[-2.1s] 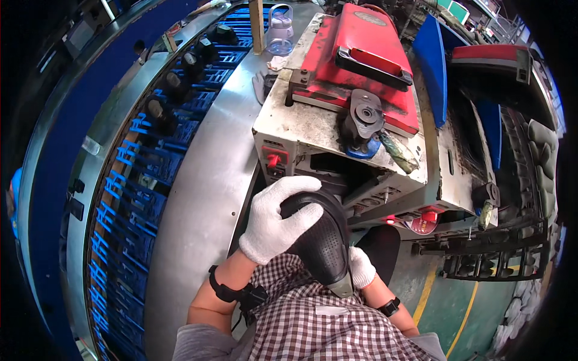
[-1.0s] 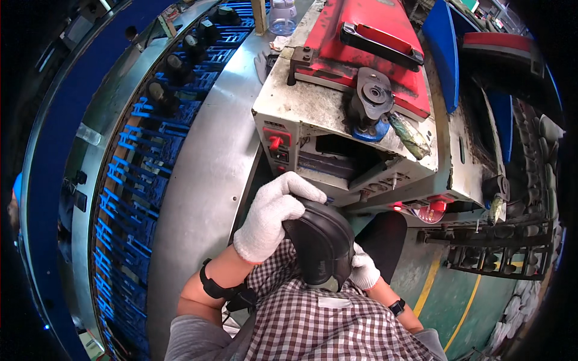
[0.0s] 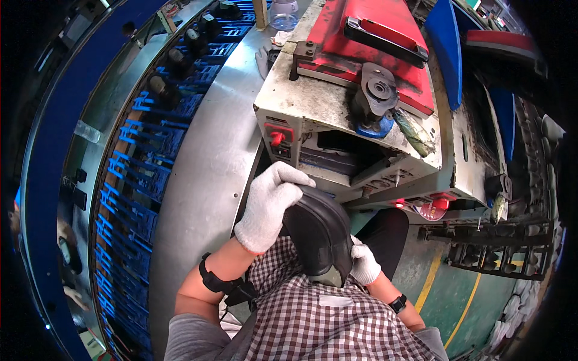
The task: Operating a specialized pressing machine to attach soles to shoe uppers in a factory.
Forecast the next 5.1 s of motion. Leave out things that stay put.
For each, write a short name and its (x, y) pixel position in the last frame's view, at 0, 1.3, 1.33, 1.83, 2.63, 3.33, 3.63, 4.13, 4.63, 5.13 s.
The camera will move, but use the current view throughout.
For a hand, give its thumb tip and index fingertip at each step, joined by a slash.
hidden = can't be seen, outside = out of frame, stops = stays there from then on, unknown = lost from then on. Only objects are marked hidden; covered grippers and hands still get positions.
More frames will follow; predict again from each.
black shoe on a last: (319, 235) (154, 105) stops
black shoe on a last: hidden (110, 214) (110, 214) (113, 222) (503, 135) (485, 102) (507, 120) hidden hidden hidden
red press lid with black handle: (506, 52) (506, 52) (506, 52) (506, 52) (506, 52) (524, 75) (534, 101) (492, 105) stops
left hand: (292, 192)/(305, 179) (138, 129)/(117, 140) (133, 134)/(111, 145) (109, 229)/(109, 222) (525, 89)/(497, 22) unknown
right hand: (351, 250)/(331, 231) (318, 192)/(308, 178) (323, 192)/(314, 178) (314, 206)/(301, 190) (521, 150)/(510, 127) (478, 119)/(485, 104) (499, 160)/(501, 140) (481, 210)/(487, 197) (481, 212)/(487, 204) (514, 161)/(520, 152)

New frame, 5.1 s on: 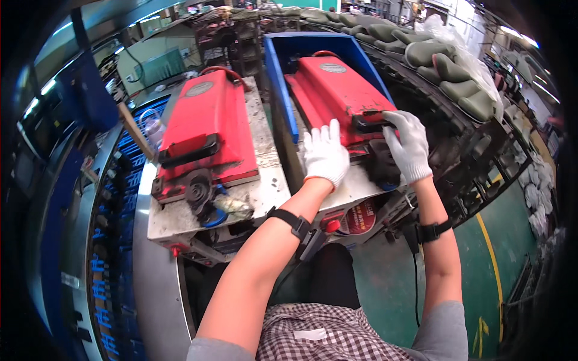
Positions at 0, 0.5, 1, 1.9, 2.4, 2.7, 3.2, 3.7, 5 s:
left hand: (340, 146)/(330, 119) (213, 157)/(203, 154) (235, 153)/(215, 151) (223, 149)/(214, 145) stops
right hand: (389, 129)/(389, 115) (378, 120)/(383, 121) (381, 118)/(384, 120) stops

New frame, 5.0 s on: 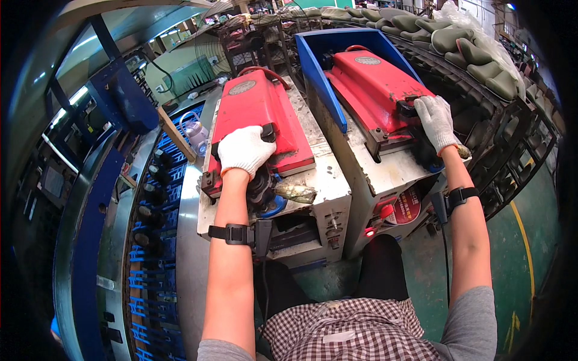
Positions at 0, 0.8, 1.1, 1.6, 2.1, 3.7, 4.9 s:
left hand: (270, 142)/(261, 140) (269, 141)/(260, 140) (269, 141)/(260, 140) (270, 141)/(260, 140) (269, 140)/(260, 140) (271, 140)/(260, 140) (248, 120)/(246, 104)
right hand: (417, 103)/(419, 103) (418, 104)/(419, 102) (418, 103)/(419, 103) (418, 104)/(419, 103) (418, 104)/(420, 103) (418, 103)/(420, 102) (248, 227)/(236, 212)

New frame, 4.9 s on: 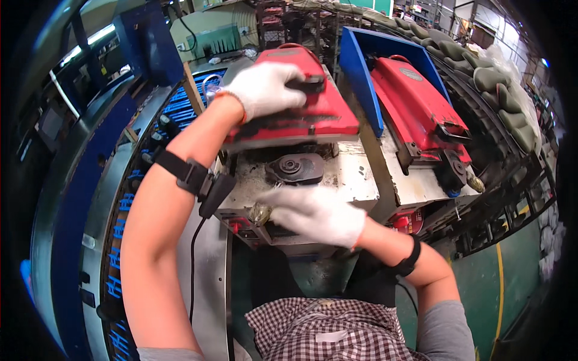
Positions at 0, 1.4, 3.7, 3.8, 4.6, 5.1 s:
black shoe on a last: hidden (155, 224) (136, 206) stops
black shoe on a last: (111, 311) (111, 311) (282, 106) (289, 103) (278, 103) hidden
red press lid with black handle: (294, 95) (274, 29) (274, 29) (274, 29) (287, 42) (284, 97)
left hand: (296, 98)/(294, 81) (152, 227)/(157, 223) (211, 123)/(183, 83) (208, 119)/(179, 79) outside (308, 134)/(290, 135)
right hand: (275, 213)/(262, 194) (290, 162)/(279, 130) (286, 87)/(285, 85) (283, 95)/(287, 88) (315, 174)/(310, 171) (271, 209)/(245, 208)

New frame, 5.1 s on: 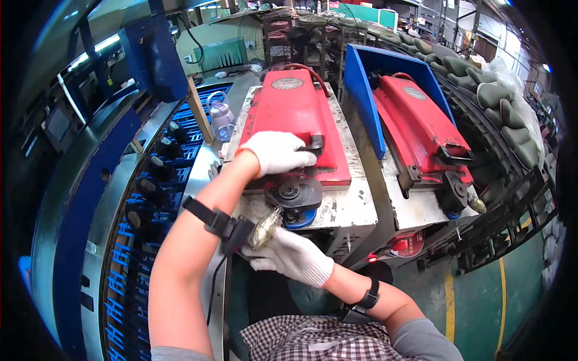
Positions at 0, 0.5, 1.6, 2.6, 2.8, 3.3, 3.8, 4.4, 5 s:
black shoe on a last: hidden hidden hidden hidden hidden hidden hidden (421, 139) (438, 163)
red press lid with black handle: (420, 122) (420, 122) (420, 122) (420, 122) (420, 122) (420, 122) (420, 122) (462, 79) (433, 67)
left hand: (316, 157)/(297, 156) (317, 157)/(299, 153) (311, 152)/(293, 149) (307, 150)/(288, 143) (308, 147)/(289, 141) (299, 139)/(290, 130) (426, 169)/(432, 140) (458, 97)/(455, 66) (430, 111)/(392, 72)
right hand: (275, 229)/(250, 226) (360, 206)/(336, 206) (469, 181)/(465, 187) (464, 178)/(461, 183) (467, 179)/(463, 186) (469, 182)/(464, 188) (461, 207)/(467, 198) (432, 149)/(436, 129) (475, 164)/(454, 146)

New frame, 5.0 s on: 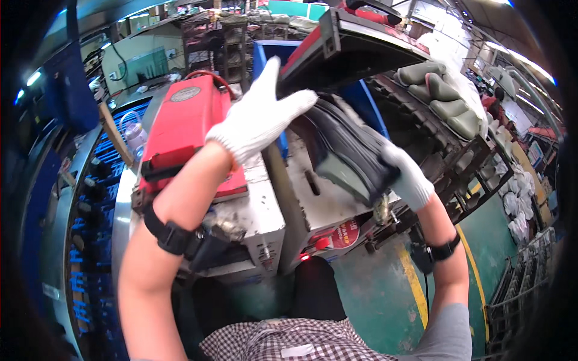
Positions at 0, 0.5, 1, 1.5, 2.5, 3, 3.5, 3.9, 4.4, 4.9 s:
black shoe on a last: (348, 149) (267, 273) (249, 301) (246, 300) (82, 274) (75, 274) (75, 274) (75, 274) (75, 274) hidden
black shoe on a last: hidden (89, 344) (89, 344) (89, 344) (89, 344) (85, 348) (85, 345) (102, 298) (318, 180) (326, 116)
red press lid with black handle: (352, 50) (352, 50) (352, 50) (352, 50) (352, 50) (352, 50) (352, 50) (352, 50) (352, 50) (339, 54)
left hand: (311, 99)/(271, 64) (251, 291)/(207, 218) (211, 304)/(189, 273) (212, 308)/(189, 281) (83, 261)/(79, 268) (73, 314)/(76, 336) (93, 348)/(82, 346) (107, 323)/(103, 307) (274, 200)/(251, 141) outside
right hand: (384, 146)/(359, 129) (319, 281)/(289, 265) (296, 292)/(272, 289) (287, 290)/(265, 285) (217, 298)/(211, 285) (226, 288)/(224, 279) (219, 299)/(211, 291) (186, 313)/(167, 286) (380, 204)/(336, 162) (331, 127)/(333, 107)

